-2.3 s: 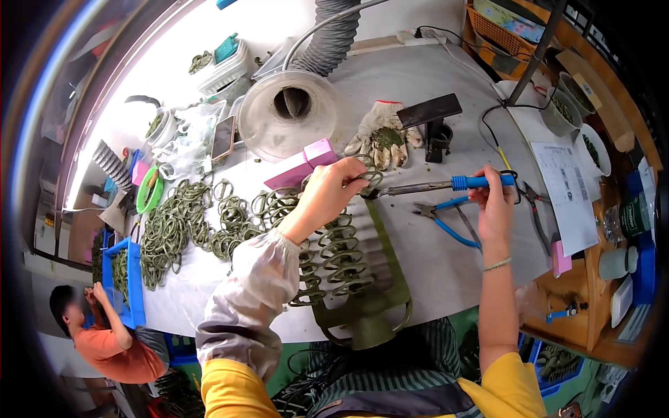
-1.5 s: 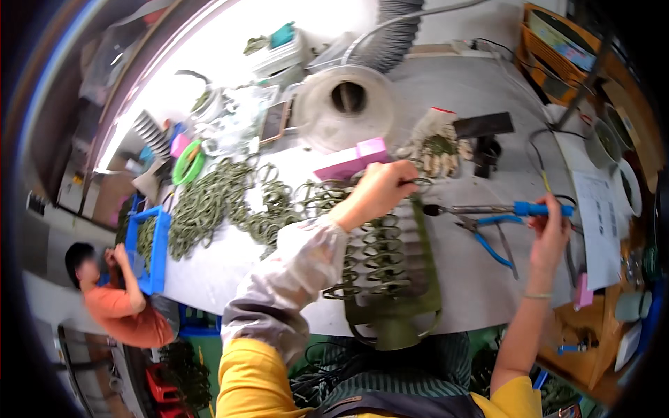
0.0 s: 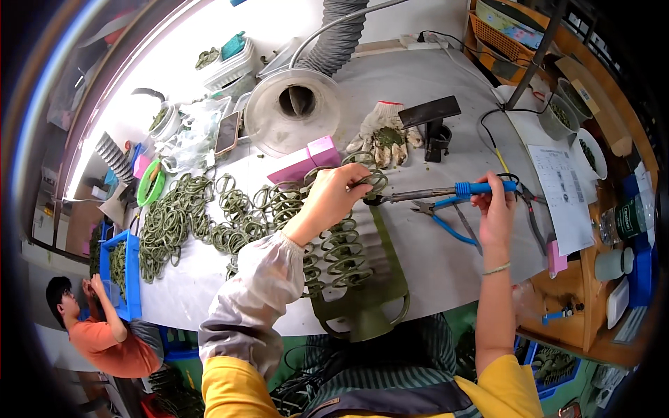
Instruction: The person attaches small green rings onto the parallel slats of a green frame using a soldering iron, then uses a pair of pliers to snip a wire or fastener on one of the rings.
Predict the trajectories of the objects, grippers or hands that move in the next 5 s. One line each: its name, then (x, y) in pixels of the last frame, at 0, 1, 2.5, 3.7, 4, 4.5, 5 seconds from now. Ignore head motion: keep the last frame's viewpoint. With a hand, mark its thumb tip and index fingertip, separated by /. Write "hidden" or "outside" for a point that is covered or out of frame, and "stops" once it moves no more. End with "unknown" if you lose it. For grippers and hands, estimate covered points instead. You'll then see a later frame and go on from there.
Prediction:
soldering iron with blue handle: (447, 191) (464, 202) (453, 200) (469, 209) (467, 215) (468, 217) (475, 216)
small green ring: hidden hidden hidden hidden hidden (231, 248) (233, 218)
left hand: (370, 188)/(366, 175) (288, 166)/(286, 163) (369, 199)/(365, 187) (310, 183)/(307, 178) (237, 246)/(232, 245) (233, 253)/(234, 247) (231, 215)/(232, 207)
right hand: (493, 174)/(483, 183) (515, 181)/(507, 190) (502, 180)/(493, 189) (523, 184)/(513, 194) (522, 188)/(511, 199) (526, 191)/(515, 200) (531, 192)/(521, 201)

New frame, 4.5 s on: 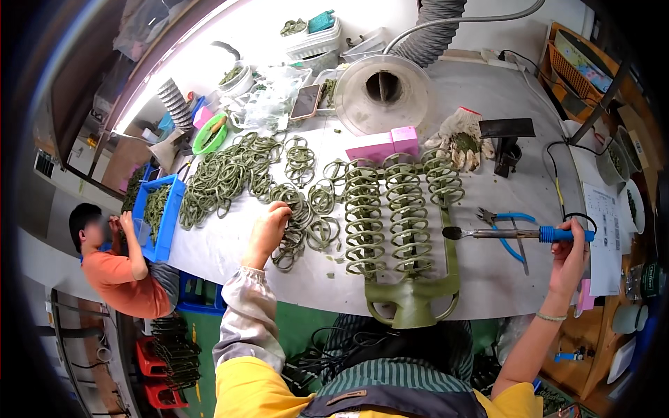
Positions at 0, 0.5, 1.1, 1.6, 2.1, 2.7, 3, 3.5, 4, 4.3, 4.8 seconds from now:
soldering iron with blue handle: (525, 234) (531, 235) (520, 225) (510, 221) (527, 231) (527, 238) (530, 239) (518, 231) (513, 228) (525, 235) (529, 247)
small green ring: (289, 212) (303, 182) (447, 203) (452, 203) (450, 203) (452, 206) (452, 206) hidden hidden hidden hidden
small green ring: hidden hidden hidden hidden hidden (301, 212) (371, 192) (455, 213) stops
left hand: (289, 217)/(292, 212) (303, 178)/(304, 171) (443, 209)/(446, 193) (450, 207)/(450, 194) (447, 204)/(448, 187) (303, 211)/(298, 206) (365, 196)/(367, 186) (451, 216)/(452, 204) (451, 217)/(451, 207) (450, 218)/(449, 207) (331, 203)/(315, 198)
right hand: (578, 221)/(567, 228) (582, 224)/(572, 231) (565, 217)/(556, 222) (554, 213)/(544, 219) (574, 220)/(565, 226) (578, 226)/(567, 234) (579, 228)/(569, 235) (564, 221)/(554, 227) (557, 219)/(547, 225) (573, 225)/(564, 230) (579, 231)/(568, 240)

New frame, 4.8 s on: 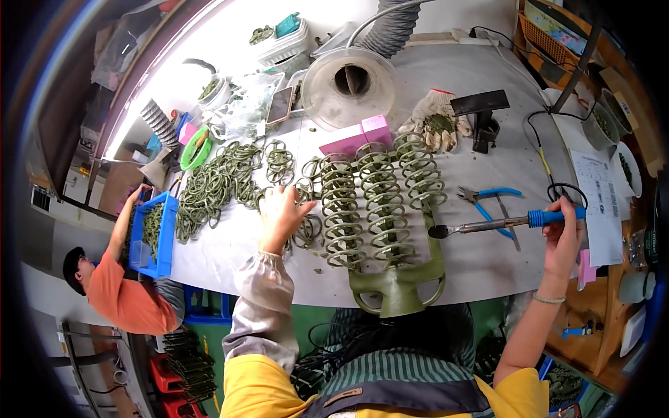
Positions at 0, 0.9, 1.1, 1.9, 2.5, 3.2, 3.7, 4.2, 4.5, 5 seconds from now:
soldering iron with blue handle: (514, 222) (517, 222) (516, 221) (501, 214) (515, 220) (522, 228) (517, 227) (503, 225) (503, 225) (523, 235)
small green ring: hidden (285, 185) (339, 185) (430, 206) (427, 206) (430, 212) hidden hidden hidden hidden
small green ring: hidden hidden hidden hidden hidden (278, 170) (420, 222) (438, 222) stops
left hand: (310, 201)/(294, 199) (282, 186)/(284, 172) (332, 200)/(336, 167) (426, 214)/(432, 197) (426, 215)/(430, 200) (287, 174)/(279, 177) (418, 228)/(419, 210) (435, 229)/(432, 215) (435, 229)/(433, 216) (397, 189)/(396, 180)
right hand: (567, 199)/(557, 210) (571, 202)/(561, 212) (569, 201)/(559, 211) (549, 198)/(539, 204) (566, 200)/(556, 207) (574, 207)/(565, 218) (570, 206)/(561, 213) (552, 204)/(541, 214) (552, 204)/(541, 213) (576, 212)/(569, 223)

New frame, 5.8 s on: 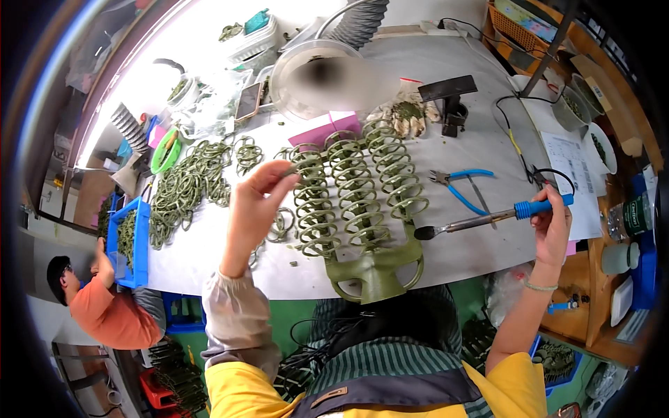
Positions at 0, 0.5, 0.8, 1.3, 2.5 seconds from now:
soldering iron with blue handle: (501, 215) (489, 215) (485, 214) (499, 217) (530, 189)
green slatted frame: (362, 217) (362, 217) (362, 217) (362, 217) (333, 206)
small green ring: (296, 170) (416, 217) (416, 217) (416, 216) hidden
left hand: (298, 183)/(293, 168) (412, 226)/(411, 211) (409, 224)/(411, 208) (410, 224)/(411, 209) (272, 299)/(308, 234)
right hand: (553, 188)/(544, 197) (540, 190)/(531, 200) (533, 189)/(523, 200) (549, 192)/(539, 201) (588, 202)/(579, 205)

